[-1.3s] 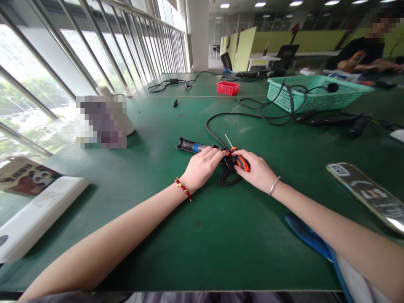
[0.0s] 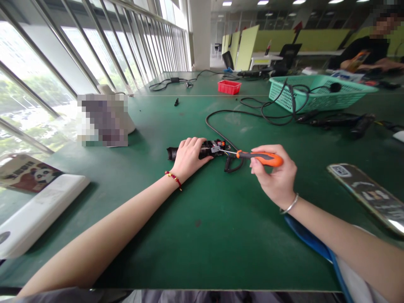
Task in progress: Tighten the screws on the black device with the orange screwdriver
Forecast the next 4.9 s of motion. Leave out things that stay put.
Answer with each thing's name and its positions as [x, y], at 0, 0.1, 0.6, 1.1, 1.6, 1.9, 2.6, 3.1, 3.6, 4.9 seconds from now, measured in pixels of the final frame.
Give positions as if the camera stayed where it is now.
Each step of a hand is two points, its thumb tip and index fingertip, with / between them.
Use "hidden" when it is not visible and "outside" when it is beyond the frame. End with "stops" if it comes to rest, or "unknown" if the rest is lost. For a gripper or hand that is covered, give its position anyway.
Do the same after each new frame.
orange and black screwdriver: [254, 157] [252, 157] [249, 157] [247, 162] [246, 163] [246, 167] [248, 163] [247, 161] [247, 168] [247, 169]
right hand: [249, 160]/[252, 153] [249, 161]/[251, 154] [245, 163]/[248, 156] [246, 169]/[252, 155] [245, 170]/[253, 154] [241, 171]/[249, 159] [246, 171]/[255, 156] [245, 171]/[256, 156] [243, 172]/[248, 163] [243, 170]/[246, 163]

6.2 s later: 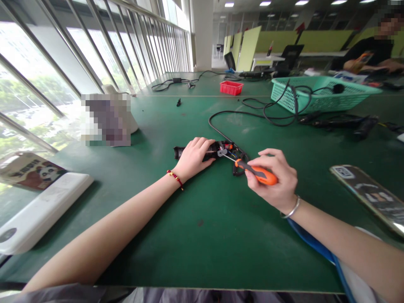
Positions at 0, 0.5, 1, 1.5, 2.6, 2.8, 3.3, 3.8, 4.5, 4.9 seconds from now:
orange and black screwdriver: [251, 169] [251, 171] [251, 169] [251, 164] [252, 164] [253, 158] [249, 162] [245, 165] [246, 165] [249, 165]
right hand: [246, 171]/[249, 167] [246, 170]/[248, 169] [247, 170]/[252, 161] [247, 171]/[255, 158] [249, 165]/[254, 154] [251, 164]/[265, 146] [247, 169]/[258, 152] [242, 173]/[250, 160] [242, 173]/[251, 158] [245, 171]/[252, 156]

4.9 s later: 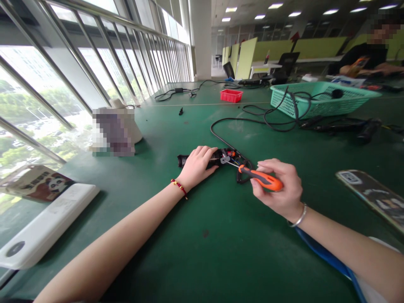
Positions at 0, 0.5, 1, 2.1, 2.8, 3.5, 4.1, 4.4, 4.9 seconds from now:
right hand: [250, 180]/[257, 166] [251, 180]/[259, 165] [251, 180]/[258, 167] [250, 178]/[249, 177] [251, 179]/[261, 166] [247, 180]/[249, 177] [249, 178]/[258, 165] [249, 177]/[251, 172] [249, 178]/[251, 171]

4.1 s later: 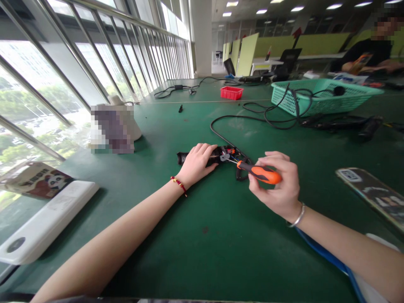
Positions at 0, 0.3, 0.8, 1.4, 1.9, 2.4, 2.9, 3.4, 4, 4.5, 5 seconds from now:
right hand: [249, 175]/[258, 162] [248, 174]/[251, 169] [248, 175]/[251, 168] [250, 175]/[255, 161] [248, 177]/[253, 164] [249, 178]/[255, 165] [248, 178]/[252, 167] [248, 177]/[252, 167] [249, 175]/[253, 166] [249, 175]/[257, 162] [248, 177]/[254, 167]

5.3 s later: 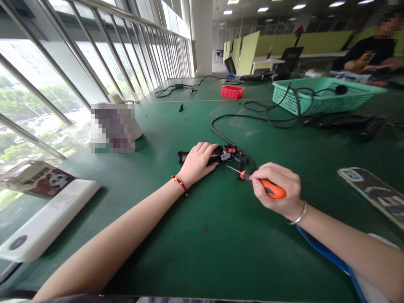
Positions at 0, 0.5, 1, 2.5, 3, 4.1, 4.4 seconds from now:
orange and black screwdriver: [256, 181] [264, 173] [260, 165] [256, 166] [253, 169] [258, 172] [256, 170]
right hand: [254, 178]/[254, 185] [262, 168]/[261, 176] [256, 169]/[267, 153] [256, 174]/[263, 158] [252, 176]/[257, 164] stops

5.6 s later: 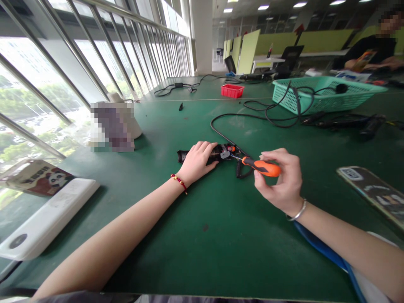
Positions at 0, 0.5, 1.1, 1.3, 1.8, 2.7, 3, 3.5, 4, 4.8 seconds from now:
orange and black screwdriver: [255, 165] [254, 165] [255, 170] [256, 169] [256, 168] [258, 167] [257, 167] [256, 169] [258, 168] [250, 175]
right hand: [253, 172]/[261, 158] [253, 172]/[259, 159] [249, 174]/[252, 167] [251, 172]/[253, 165] [252, 171]/[256, 162] [253, 169]/[257, 161] [252, 170]/[257, 161] [250, 171]/[255, 163] [252, 167]/[257, 162] [244, 176]/[245, 179]

